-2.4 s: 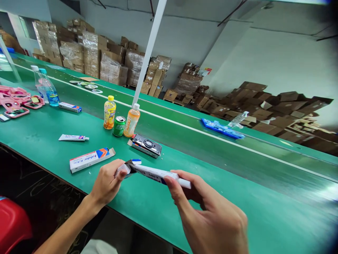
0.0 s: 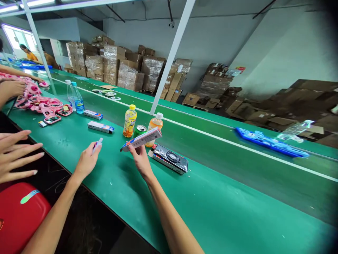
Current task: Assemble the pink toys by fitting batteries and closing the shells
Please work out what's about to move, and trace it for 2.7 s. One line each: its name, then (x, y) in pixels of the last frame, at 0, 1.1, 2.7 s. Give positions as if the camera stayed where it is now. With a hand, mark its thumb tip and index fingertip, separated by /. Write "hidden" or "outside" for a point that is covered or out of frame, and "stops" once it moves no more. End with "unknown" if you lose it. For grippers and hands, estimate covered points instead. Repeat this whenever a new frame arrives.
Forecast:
Kafuter glue carton with open flap: (143, 139) (133, 155) (138, 158)
white glue tube with purple label: (97, 145) (98, 156) (94, 159)
left hand: (100, 144)/(99, 148) (106, 154)/(104, 153) (81, 159)/(82, 160)
right hand: (129, 145)/(130, 142) (126, 165)/(129, 157) (115, 158)/(113, 164)

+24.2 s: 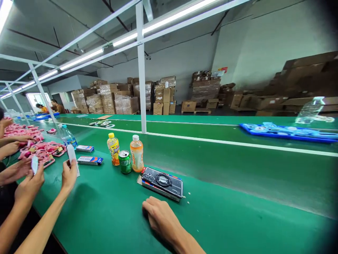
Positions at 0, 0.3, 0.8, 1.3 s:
Kafuter glue carton with open flap: (73, 159) (110, 178) (124, 198) (122, 184)
left hand: (74, 159)/(76, 157) (106, 184)/(105, 176) (116, 202)/(120, 191) (112, 187)/(109, 180)
right hand: (153, 210)/(147, 217) (154, 197)/(146, 194) (200, 176)/(194, 172) (222, 176)/(204, 177)

